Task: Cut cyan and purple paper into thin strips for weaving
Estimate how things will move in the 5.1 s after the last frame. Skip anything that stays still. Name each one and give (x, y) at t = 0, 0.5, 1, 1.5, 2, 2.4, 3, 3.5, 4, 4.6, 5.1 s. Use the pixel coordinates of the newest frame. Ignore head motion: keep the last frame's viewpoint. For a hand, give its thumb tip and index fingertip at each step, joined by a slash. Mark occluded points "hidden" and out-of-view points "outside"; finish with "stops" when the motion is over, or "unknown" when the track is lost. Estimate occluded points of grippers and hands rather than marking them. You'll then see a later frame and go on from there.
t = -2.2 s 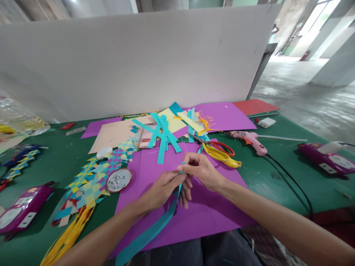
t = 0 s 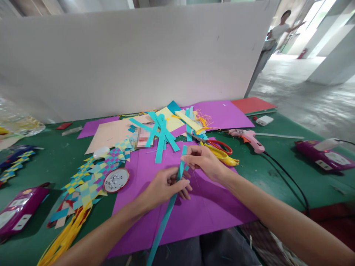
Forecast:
long folded cyan paper strip: (171, 202) (169, 197) (170, 194) (171, 193) (171, 193) (172, 194) (174, 192) (175, 190) (179, 185) (179, 181) (179, 178)
left hand: (190, 180)/(189, 181) (186, 174)/(189, 176) (184, 169)/(187, 176) (183, 169)/(187, 176) (184, 170)/(187, 175) (184, 170)/(189, 175) (185, 171)/(189, 179) (186, 173)/(190, 177) stops
right hand: (181, 158)/(191, 163) (184, 153)/(192, 158) (178, 164)/(187, 167) (178, 164)/(186, 165) (178, 161)/(187, 165) (179, 163)/(187, 165) (181, 158)/(191, 161) (178, 164)/(188, 167) (180, 161)/(189, 164) (181, 162)/(187, 165) (179, 166)/(188, 168)

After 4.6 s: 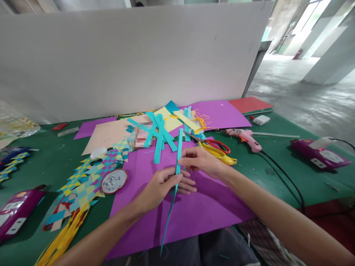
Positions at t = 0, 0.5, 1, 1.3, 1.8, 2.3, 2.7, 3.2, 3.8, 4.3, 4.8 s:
long folded cyan paper strip: (177, 181) (177, 178) (178, 173) (178, 171) (178, 170) (179, 169) (181, 163) (179, 161) (183, 154) stops

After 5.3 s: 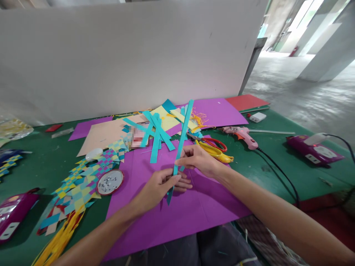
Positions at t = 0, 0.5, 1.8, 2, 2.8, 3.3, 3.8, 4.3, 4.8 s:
long folded cyan paper strip: (180, 149) (177, 148) (179, 145) (181, 141) (188, 138) (188, 138) (184, 141) (186, 145) (179, 160)
left hand: (182, 175)/(187, 179) (181, 172)/(187, 176) (181, 172)/(187, 177) (182, 174)/(187, 178) (181, 173)/(186, 178) (181, 175)/(187, 181) (180, 173)/(184, 183) (180, 175)/(183, 184) (179, 175)/(182, 185)
right hand: (175, 164)/(185, 162) (174, 165)/(182, 164) (174, 165)/(183, 166) (174, 165)/(184, 167) (175, 166)/(184, 167) (175, 164)/(184, 165) (175, 166)/(183, 168) (176, 168)/(187, 169) (178, 164)/(189, 163)

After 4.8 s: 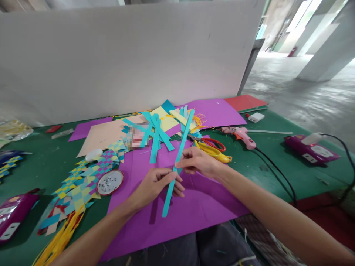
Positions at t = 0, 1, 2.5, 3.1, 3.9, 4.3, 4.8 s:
long folded cyan paper strip: (178, 160) (169, 189) (176, 178) (178, 180) (155, 157) (136, 147) (153, 155)
left hand: (178, 175)/(181, 185) (178, 172)/(179, 182) (166, 158)/(160, 169) (170, 163)/(165, 172) (153, 151)/(154, 163) (137, 142)/(138, 152) (153, 148)/(153, 163)
right hand: (177, 164)/(188, 163) (179, 154)/(192, 155) (172, 163)/(175, 166) (175, 171)/(177, 173) (176, 170)/(178, 170) (179, 165)/(182, 164) (178, 160)/(172, 154)

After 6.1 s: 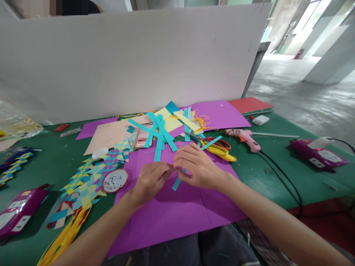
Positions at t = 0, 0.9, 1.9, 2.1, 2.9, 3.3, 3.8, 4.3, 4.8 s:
long folded cyan paper strip: (182, 163) (177, 166) (158, 169) (149, 168) (115, 173) (168, 180) (160, 189) (160, 188) (165, 183)
left hand: (170, 170)/(172, 173) (170, 172)/(174, 171) (173, 169)/(173, 167) (168, 166)/(168, 167) (148, 153)/(149, 153) (168, 166)/(173, 161) (175, 172)/(170, 185) (174, 171)/(169, 182) (174, 168)/(173, 181)
right hand: (177, 168)/(176, 170) (181, 164)/(182, 167) (181, 163)/(180, 169) (186, 158)/(184, 165) (199, 137)/(200, 145) (184, 150)/(191, 162) (187, 149)/(192, 162) (192, 139)/(193, 151) (185, 148)/(187, 157)

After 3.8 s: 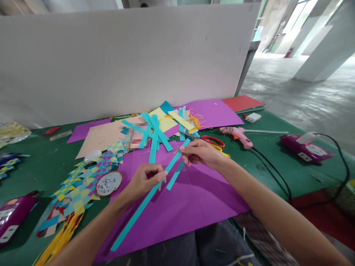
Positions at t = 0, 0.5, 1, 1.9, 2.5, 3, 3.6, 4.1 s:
long folded cyan paper strip: (154, 191) (154, 189) (158, 184) (169, 161) (171, 159) (174, 160) (185, 147) (194, 135)
left hand: (169, 172)/(164, 186) (168, 171)/(164, 182) (168, 169)/(167, 182) (168, 167)/(165, 181) (167, 168)/(166, 182) (168, 170)/(166, 184) (166, 167)/(170, 174) (163, 167)/(166, 180)
right hand: (180, 149)/(186, 162) (185, 139)/(187, 150) (178, 149)/(181, 157) (187, 137)/(187, 144) (175, 153)/(185, 165) (202, 127)/(207, 137) (199, 126)/(199, 136) (197, 126)/(202, 142)

